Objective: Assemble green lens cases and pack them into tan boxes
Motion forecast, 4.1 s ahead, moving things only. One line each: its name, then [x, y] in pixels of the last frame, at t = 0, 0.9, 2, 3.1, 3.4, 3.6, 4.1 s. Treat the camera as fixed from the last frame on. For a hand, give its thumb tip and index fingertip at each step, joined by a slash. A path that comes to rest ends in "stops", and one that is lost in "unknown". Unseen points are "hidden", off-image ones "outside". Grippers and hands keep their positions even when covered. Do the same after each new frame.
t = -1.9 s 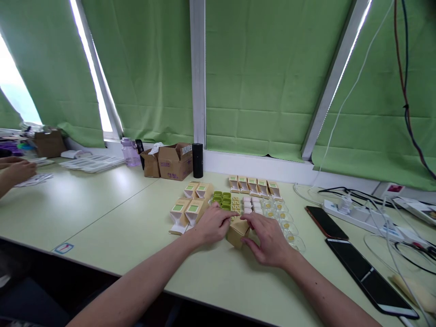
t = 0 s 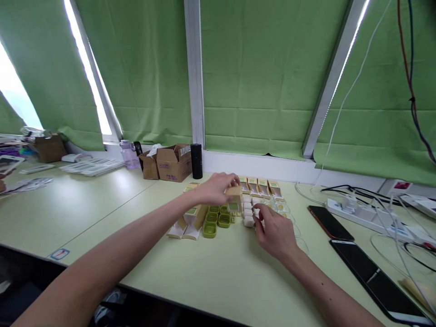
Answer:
closed tan box: [234, 201] [224, 183] hidden [216, 177] stops
green lens case shell: [210, 231] [210, 231] [210, 231] [210, 231] [212, 233] [226, 225] [246, 212]
left hand: [232, 199]/[238, 187] [219, 184]/[225, 176] unknown
right hand: [259, 219]/[255, 210] [247, 230]/[243, 227] [243, 236]/[239, 234] [238, 247]/[237, 250] [240, 244]/[235, 242] [240, 237]/[236, 220] [251, 221]/[254, 205]

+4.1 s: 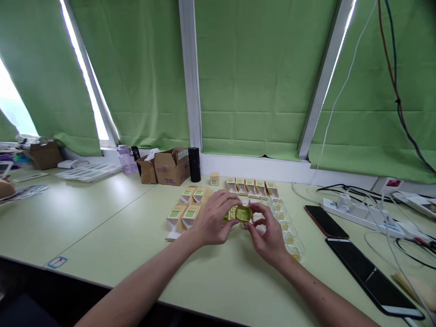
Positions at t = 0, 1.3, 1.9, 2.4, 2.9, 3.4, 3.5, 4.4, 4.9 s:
green lens case shell: [243, 213] [242, 216] [237, 219] [230, 205] [229, 204] [230, 206] [231, 207] [237, 215] [238, 216]
small yellow plastic ring piece: hidden hidden hidden hidden hidden [235, 231] [236, 229] [248, 213] [244, 215]
left hand: [237, 220]/[243, 208] [231, 216]/[236, 207] [233, 221]/[241, 211] [233, 214]/[228, 197] [233, 212]/[227, 197] [235, 214]/[229, 199] [235, 215]/[230, 200] [238, 224]/[237, 206] [240, 225]/[238, 208]
right hand: [248, 222]/[251, 206] [245, 224]/[246, 212] [245, 221]/[242, 211] [236, 235]/[230, 229] [235, 235]/[233, 232] [241, 231]/[231, 232] [242, 228]/[232, 227] [251, 211]/[249, 217] [246, 216]/[245, 213]

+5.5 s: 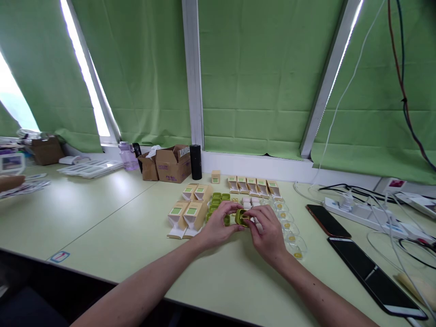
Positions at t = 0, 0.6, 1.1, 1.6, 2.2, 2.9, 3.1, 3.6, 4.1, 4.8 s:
left hand: [245, 228]/[244, 210] [246, 231]/[243, 212] [246, 232]/[243, 212] [242, 226]/[240, 207] [236, 214]/[236, 212] [240, 215]/[236, 219] [240, 215]/[235, 219] [238, 215]/[235, 219] stops
right hand: [250, 218]/[244, 216] [249, 218]/[245, 219] [247, 218]/[243, 220] [249, 224]/[244, 206] [248, 222]/[247, 208] stops

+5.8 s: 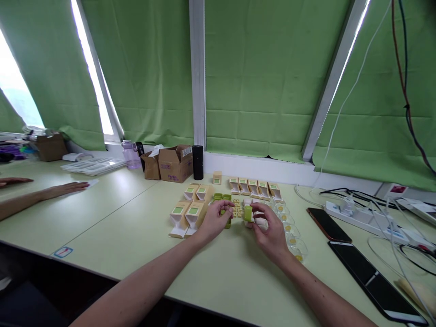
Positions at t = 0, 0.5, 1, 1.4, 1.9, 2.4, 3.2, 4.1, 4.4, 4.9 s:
green lens case shell: [248, 213] [247, 216] [246, 216] [245, 215] [245, 215] [245, 214] [244, 218] [246, 220] [241, 210] [235, 203]
left hand: [235, 209]/[234, 208] [242, 225]/[243, 205] [242, 223]/[244, 208] [241, 222]/[243, 208] [241, 222]/[243, 208] [243, 222]/[244, 207] [241, 213]/[238, 225] [240, 225]/[250, 214] [241, 219]/[240, 202] [236, 209]/[234, 195]
right hand: [252, 222]/[251, 207] [253, 224]/[248, 208] [252, 225]/[243, 215] [251, 224]/[242, 214] [252, 224]/[241, 215] [251, 224]/[242, 213] [251, 225]/[245, 208] [250, 223]/[249, 205] [258, 215]/[255, 213] [262, 232]/[261, 228]

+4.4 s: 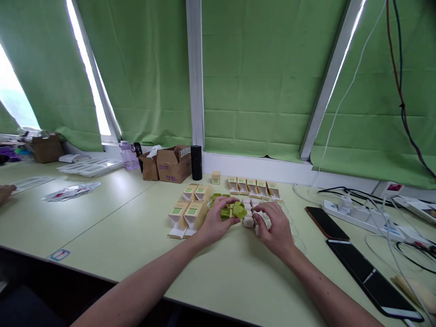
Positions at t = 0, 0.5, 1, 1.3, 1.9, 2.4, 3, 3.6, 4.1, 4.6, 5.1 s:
green lens case shell: [239, 210] [233, 203] [233, 201] [234, 202] [238, 208] [239, 210] stops
white lens case insert: hidden [258, 230] [257, 222] [251, 212] [254, 213] [251, 213] [248, 214] [247, 214] [247, 214] [246, 215] [244, 218]
left hand: [240, 219]/[239, 202] [235, 209]/[232, 195] [233, 206]/[232, 194] [231, 203]/[234, 194] [237, 206]/[242, 200] [241, 211]/[241, 203] [243, 217]/[240, 206] [244, 221]/[239, 210] [244, 221]/[241, 205] [242, 222]/[244, 202] [246, 218]/[246, 204]
right hand: [257, 215]/[254, 213] [261, 231]/[260, 227] [251, 222]/[252, 219] [256, 214]/[251, 210] [254, 217]/[253, 208] [251, 214]/[250, 207] [248, 216]/[249, 211] [247, 216]/[247, 211] [247, 215]/[245, 207] [245, 216]/[247, 214] [247, 223]/[241, 210]

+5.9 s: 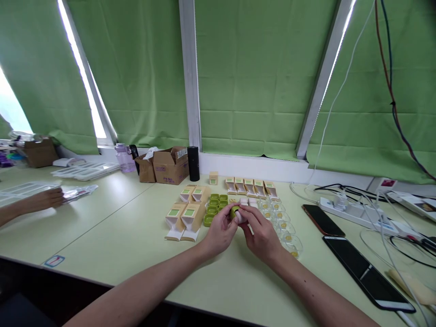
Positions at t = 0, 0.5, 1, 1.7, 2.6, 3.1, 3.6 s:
left hand: [242, 216]/[241, 205] [239, 215]/[239, 203] [243, 218]/[242, 205] [243, 217]/[242, 206] [232, 212]/[233, 201] [236, 220]/[243, 206] [240, 214]/[236, 201]
right hand: [245, 221]/[236, 210] [244, 220]/[236, 209] [244, 221]/[236, 210] [242, 221]/[236, 208] [247, 214]/[247, 204] [249, 209]/[245, 217] [253, 209]/[246, 217]

